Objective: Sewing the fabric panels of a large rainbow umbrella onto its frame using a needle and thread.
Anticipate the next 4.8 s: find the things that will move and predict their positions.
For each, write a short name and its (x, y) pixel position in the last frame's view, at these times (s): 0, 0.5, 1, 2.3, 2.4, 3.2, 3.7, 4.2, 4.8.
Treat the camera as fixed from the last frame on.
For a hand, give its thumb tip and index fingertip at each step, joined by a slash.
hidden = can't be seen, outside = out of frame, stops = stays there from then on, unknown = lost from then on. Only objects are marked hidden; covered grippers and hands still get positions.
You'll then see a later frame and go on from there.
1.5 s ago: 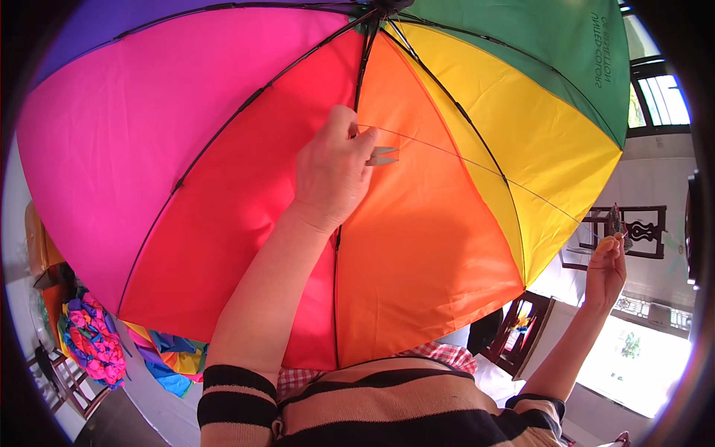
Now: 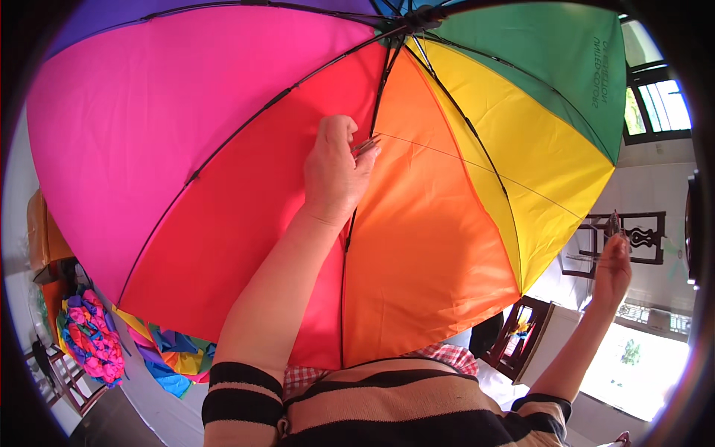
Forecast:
small metal thread snips: (365, 146) (341, 130) (344, 127) (363, 131) (363, 131) (342, 126) (358, 128) stops
needle with dark thread: (492, 172) (406, 157) (457, 169) (455, 168) (455, 169) (386, 140) (384, 139) (386, 140) (385, 171)
left hand: (371, 147)/(355, 133) (346, 126)/(346, 118) (346, 121)/(349, 115) (357, 132)/(355, 126) (357, 133)/(353, 129) (344, 134)/(341, 132) (352, 132)/(351, 132) (356, 131)/(352, 129) (361, 134)/(357, 132)
right hand: (625, 244)/(624, 238) (438, 152)/(437, 150) (389, 143)/(392, 141) (384, 134)/(386, 131) (383, 135)/(386, 132) (393, 156)/(396, 154) (393, 157)/(397, 155) (391, 158)/(395, 154) (393, 170)/(391, 167)

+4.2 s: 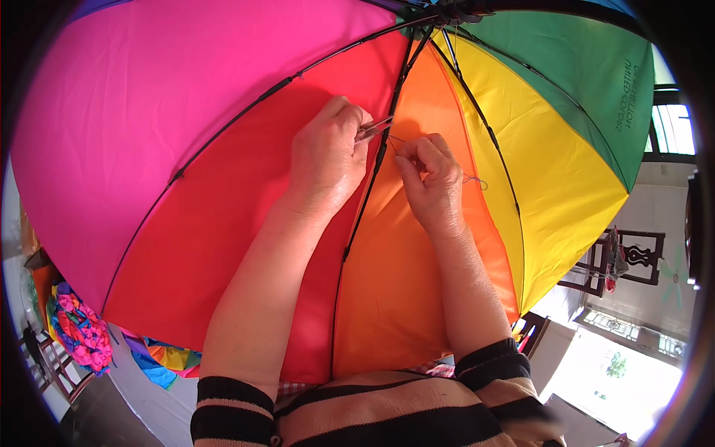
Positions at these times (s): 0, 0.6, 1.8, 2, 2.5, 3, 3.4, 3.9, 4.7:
large rainbow umbrella: (349, 152) (341, 155) (365, 130) (386, 128) (375, 129) (384, 136) (374, 146) (344, 173) (347, 212)
small metal thread snips: (371, 130) (370, 132) (354, 101) (353, 71) (387, 129) (386, 106) (360, 174) (336, 237) (292, 246)
needle with dark thread: (398, 142) (394, 176) (453, 170) (397, 118) (505, 145) (529, 163) (658, 267) (459, 253) (451, 265)
left hand: (365, 130)/(361, 127) (370, 133)/(366, 131) (380, 114)/(372, 109) (393, 96)/(386, 101) (383, 127)/(377, 124) (370, 121)/(368, 117) (359, 135)/(352, 127) (333, 239)/(320, 231) (326, 258)/(328, 250)
right hand: (401, 162)/(406, 158) (403, 176)/(401, 173) (542, 189)/(540, 185) (389, 158)/(393, 151) (579, 176)/(577, 170) (643, 242)/(640, 238) (645, 261)/(640, 257) (373, 270)/(375, 267) (362, 265)/(365, 261)

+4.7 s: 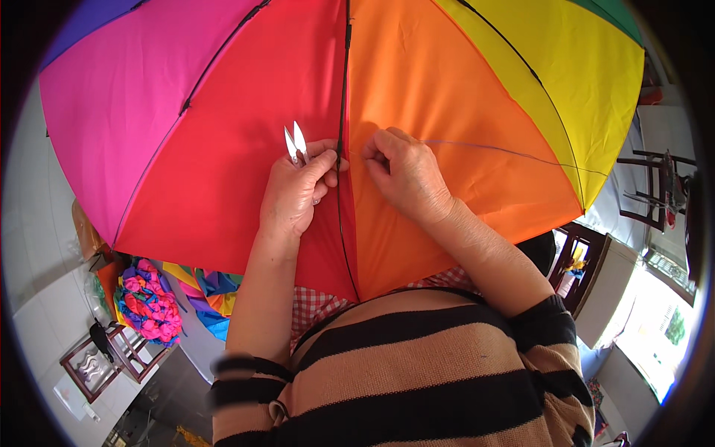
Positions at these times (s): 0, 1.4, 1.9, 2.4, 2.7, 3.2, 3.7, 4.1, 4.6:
large rainbow umbrella: (344, 106) (327, 119) (339, 115) (340, 113) (340, 115) (333, 116) (326, 119) stops
small metal thread snips: (297, 149) (309, 145) (304, 149) (300, 150) (300, 150) (310, 141) stops
needle with dark thread: (475, 146) (472, 150) (461, 135) (367, 167) (364, 168) (369, 149) stops
left hand: (332, 153)/(336, 148) (344, 144)/(346, 145) (344, 154)/(333, 139) (344, 154)/(336, 141) (336, 147)/(336, 138) (328, 139)/(335, 145) stops
right hand: (374, 158)/(376, 152) (374, 146)/(370, 140) (580, 124)/(578, 124) (382, 149)/(384, 148) (376, 153)/(378, 150) (378, 171)/(378, 146) (383, 187)/(384, 157) (384, 186)/(385, 159) (386, 186)/(388, 162)

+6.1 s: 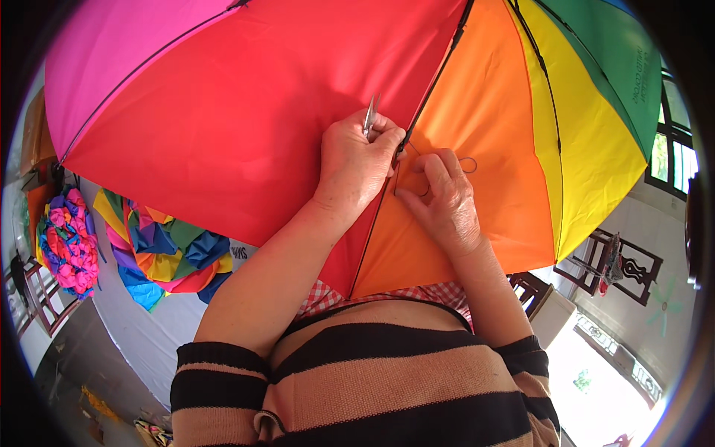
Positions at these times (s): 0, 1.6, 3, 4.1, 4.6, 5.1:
large rainbow umbrella: (360, 110) (399, 102) (411, 82) (391, 92) (398, 97) (410, 101)
small metal thread snips: (369, 121) (363, 124) (392, 127) (384, 139) (364, 133) (374, 131)
needle with dark thread: (414, 151) (482, 162) (547, 165) (498, 140) hidden hidden
left hand: (400, 129)/(401, 137) (391, 139)/(383, 123) (384, 130)/(389, 121) (378, 135)/(379, 132) (350, 140)/(362, 119) (369, 139)/(363, 131)
right hand: (406, 192)/(421, 173) (597, 187)/(592, 183) (642, 202)/(640, 198) (607, 185)/(606, 178) unknown

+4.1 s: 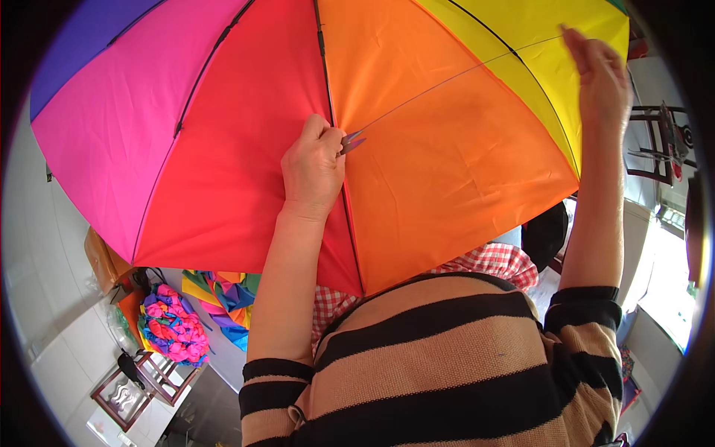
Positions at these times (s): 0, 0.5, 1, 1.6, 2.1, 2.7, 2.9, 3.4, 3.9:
large rainbow umbrella: (330, 103) (335, 104) (351, 98) (345, 73) (333, 54) (319, 53) stops
small metal thread snips: (350, 143) (325, 150) (337, 142) (216, 103) (357, 121) (317, 74) stops
needle with dark thread: (464, 74) hidden hidden (524, 161) hidden hidden hidden (338, 47) (337, 47)
left hand: (344, 142)/(340, 141) (318, 162)/(316, 142) (335, 151)/(328, 148) (224, 101)/(202, 97) (363, 123)/(342, 117) (334, 67)/(318, 60) (337, 71)/(324, 66) stops

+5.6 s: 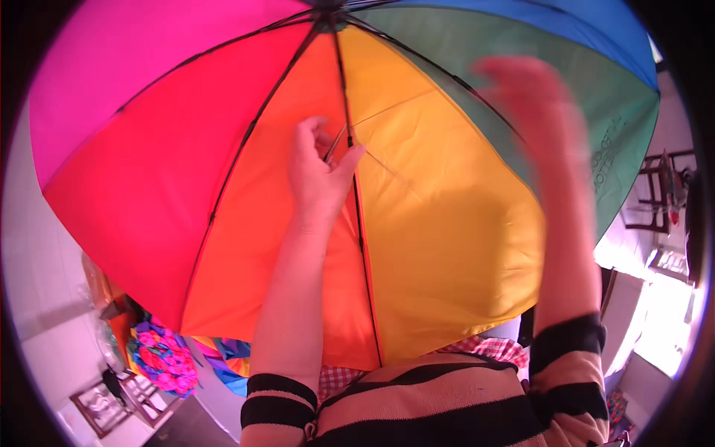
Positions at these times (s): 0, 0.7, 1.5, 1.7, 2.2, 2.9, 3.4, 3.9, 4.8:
large rainbow umbrella: (341, 151) (359, 138) (363, 142) (362, 142) (347, 142) (349, 144) (355, 139) (356, 136) (362, 135)
small metal thread snips: (333, 146) (330, 137) (316, 139) (317, 138) (338, 132) (343, 129) (357, 135) (323, 97) (375, 117)
needle with dark thread: (402, 103) (379, 137) (374, 130) (378, 133) (376, 132) (379, 150) (502, 106) (413, 121) (506, 85)
left hand: (353, 140)/(333, 128) (341, 130)/(333, 125) (334, 135)/(331, 138) (333, 135)/(330, 138) (352, 126)/(347, 130) (357, 130)/(353, 129) (361, 143)/(365, 121) (356, 98)/(353, 107) (366, 122)/(360, 120)
right hand: (511, 93)/(502, 68) (396, 123)/(397, 121) (387, 138)/(386, 136) (398, 143)/(395, 141) (394, 163)/(392, 158) (388, 120)/(383, 118) (660, 124)/(656, 114) (453, 150)/(449, 138) (644, 112)/(642, 109)

